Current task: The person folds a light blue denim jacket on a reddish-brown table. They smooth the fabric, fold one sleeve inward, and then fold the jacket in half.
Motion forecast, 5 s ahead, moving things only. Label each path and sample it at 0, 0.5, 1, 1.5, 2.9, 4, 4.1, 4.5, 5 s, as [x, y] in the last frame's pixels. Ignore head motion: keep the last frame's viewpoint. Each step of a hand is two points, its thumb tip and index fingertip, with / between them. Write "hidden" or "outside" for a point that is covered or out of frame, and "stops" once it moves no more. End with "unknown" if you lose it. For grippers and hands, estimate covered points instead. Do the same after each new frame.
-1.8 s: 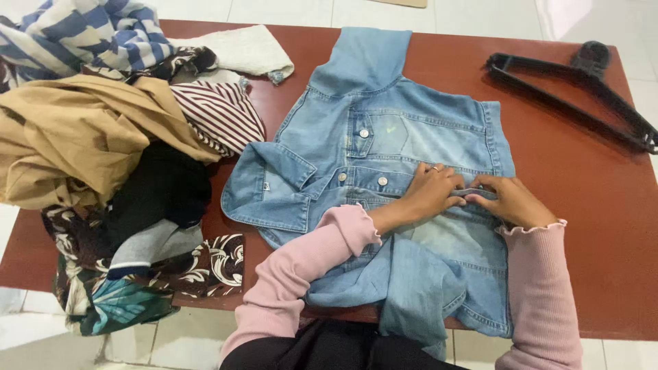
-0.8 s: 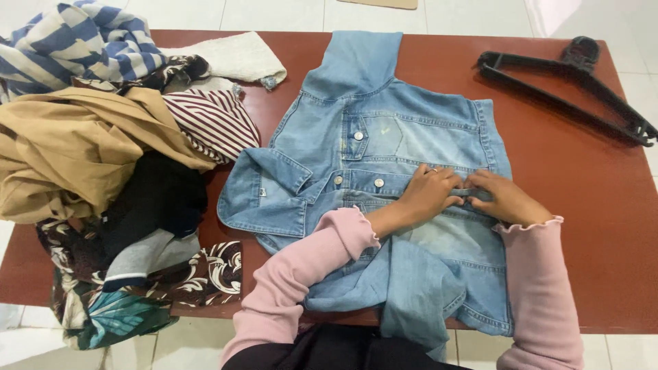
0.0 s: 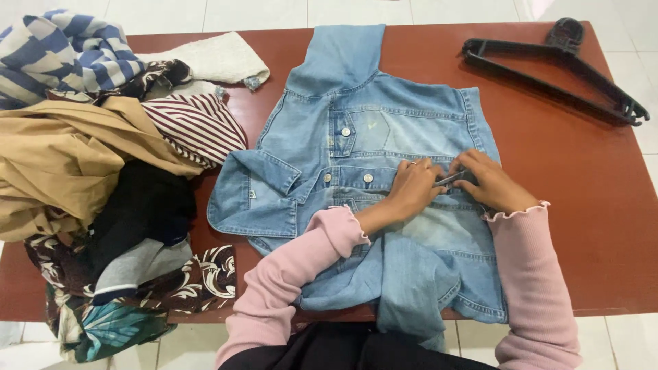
left hand: [444, 191]/[441, 179] [446, 186]/[442, 178] [447, 183]/[446, 178] [449, 187]/[450, 176] [471, 244]/[472, 204] [441, 186]/[438, 176] stops

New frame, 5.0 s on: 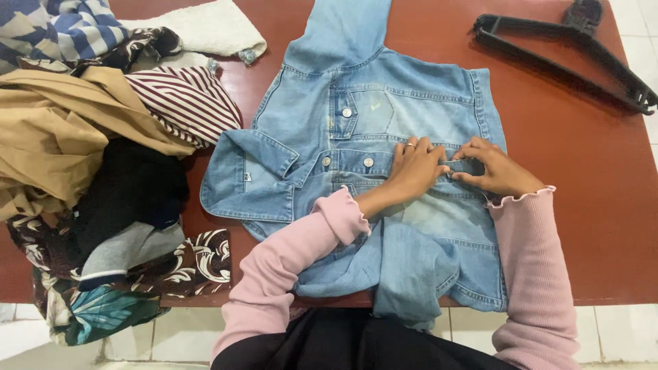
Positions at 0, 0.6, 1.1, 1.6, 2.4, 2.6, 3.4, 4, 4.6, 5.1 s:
left hand: [445, 168]/[439, 162] [444, 163]/[440, 153] [447, 169]/[450, 161] [445, 171]/[448, 161] [485, 206]/[497, 169] [506, 182]/[500, 169] [506, 175]/[495, 160] [512, 153]/[512, 137] [499, 155]/[503, 148] [493, 161]/[505, 138]
right hand: [458, 180]/[458, 164] [459, 182]/[456, 165] [463, 183]/[464, 161] [461, 178]/[466, 151] [515, 207]/[511, 202] [512, 186]/[503, 178] [515, 178]/[509, 169] [527, 160]/[527, 145] [516, 156]/[517, 142] [514, 161]/[509, 146]

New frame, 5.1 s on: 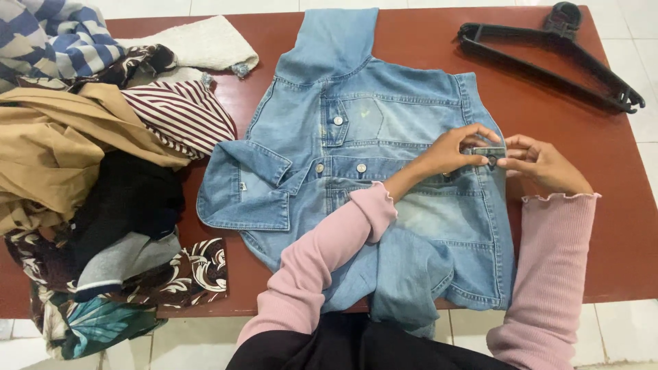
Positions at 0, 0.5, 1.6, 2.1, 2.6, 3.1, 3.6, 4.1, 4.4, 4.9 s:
left hand: [484, 165]/[495, 142] [482, 164]/[493, 145] [489, 172]/[504, 144] [561, 334]/[565, 325] [495, 327]/[504, 317] [272, 132]/[257, 113] [298, 137]/[298, 110] [322, 154]/[317, 118] [334, 174]/[333, 136] [306, 211]/[312, 175]
right hand: [504, 165]/[499, 150] [501, 164]/[502, 142] [493, 174]/[489, 152] [525, 134]/[535, 119] [524, 112]/[528, 102] [416, 118]/[414, 91] [415, 119]/[413, 94] [416, 119]/[415, 93] [422, 119]/[425, 94] [459, 157]/[483, 140]

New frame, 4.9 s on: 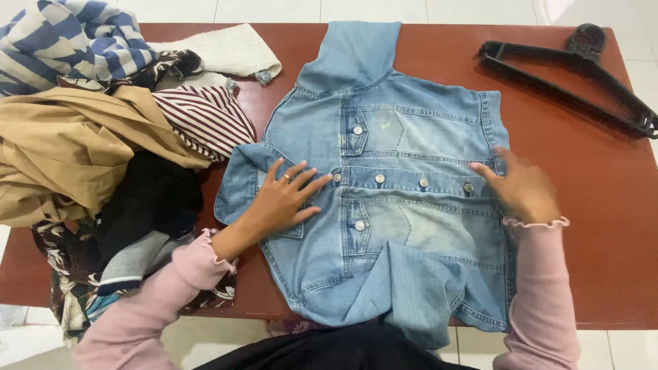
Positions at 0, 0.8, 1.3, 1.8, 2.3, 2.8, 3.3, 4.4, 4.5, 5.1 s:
light blue denim jacket: [379, 179] [383, 183] [378, 181] [379, 178] [379, 179] [379, 180] [379, 182] [386, 183] [386, 183] [386, 195]
left hand: [320, 209]/[328, 175] [291, 147]/[291, 139] [268, 156]/[274, 130] [257, 150]/[262, 121] [258, 192]/[260, 139] [250, 211]/[251, 158] [229, 228]/[250, 167] [258, 142]/[265, 124] [286, 125]/[279, 112] [296, 104]/[286, 92]
right hand: [473, 164]/[498, 149] [491, 175]/[533, 191] [491, 178]/[523, 178] [494, 207]/[519, 173] [525, 216]/[533, 173] [507, 222]/[507, 191] [506, 230]/[510, 192] [546, 185]/[560, 151] [503, 168]/[509, 142] [444, 122]/[451, 95]

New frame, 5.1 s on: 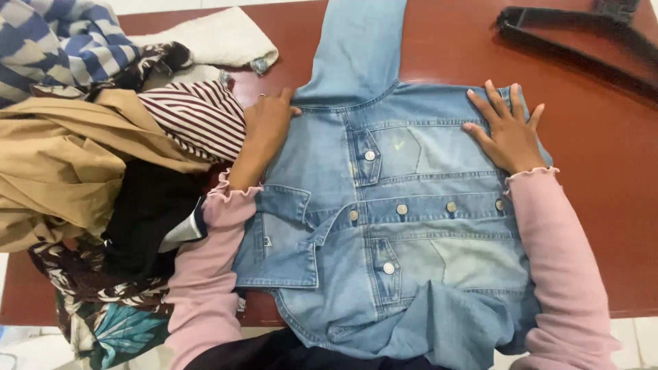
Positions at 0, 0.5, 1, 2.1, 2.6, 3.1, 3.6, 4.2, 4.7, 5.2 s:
left hand: [299, 109]/[287, 96] [372, 162]/[388, 144] [381, 179]/[385, 135] [370, 162]/[371, 125] stops
right hand: [464, 127]/[473, 94] [462, 128]/[469, 96] [438, 150]/[437, 109] [447, 146]/[448, 116] [443, 154]/[437, 123] [459, 154]/[449, 126] [487, 145]/[483, 118] [484, 145]/[482, 117] [408, 185]/[393, 160] [441, 164]/[425, 141]

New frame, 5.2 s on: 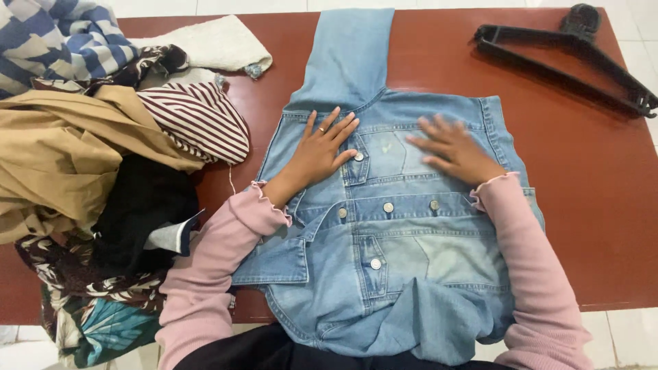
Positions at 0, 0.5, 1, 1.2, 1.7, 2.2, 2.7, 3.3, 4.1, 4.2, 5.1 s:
left hand: [356, 154]/[358, 122] [356, 155]/[358, 123] [356, 154]/[358, 123] [356, 155]/[358, 123] [355, 155]/[358, 123] [355, 156]/[357, 123] [333, 144]/[338, 117] [349, 147]/[350, 115] [354, 150]/[366, 129] [358, 163]/[371, 144] [352, 150]/[360, 126]
right hand: [424, 162]/[410, 140] [448, 150]/[436, 128] [408, 175]/[392, 155] [393, 186]/[376, 165] [391, 184]/[375, 163] [391, 184]/[375, 163] [448, 142]/[455, 110] [430, 148]/[426, 120] [446, 138]/[444, 112] [446, 139]/[444, 112] [390, 134]/[385, 104]

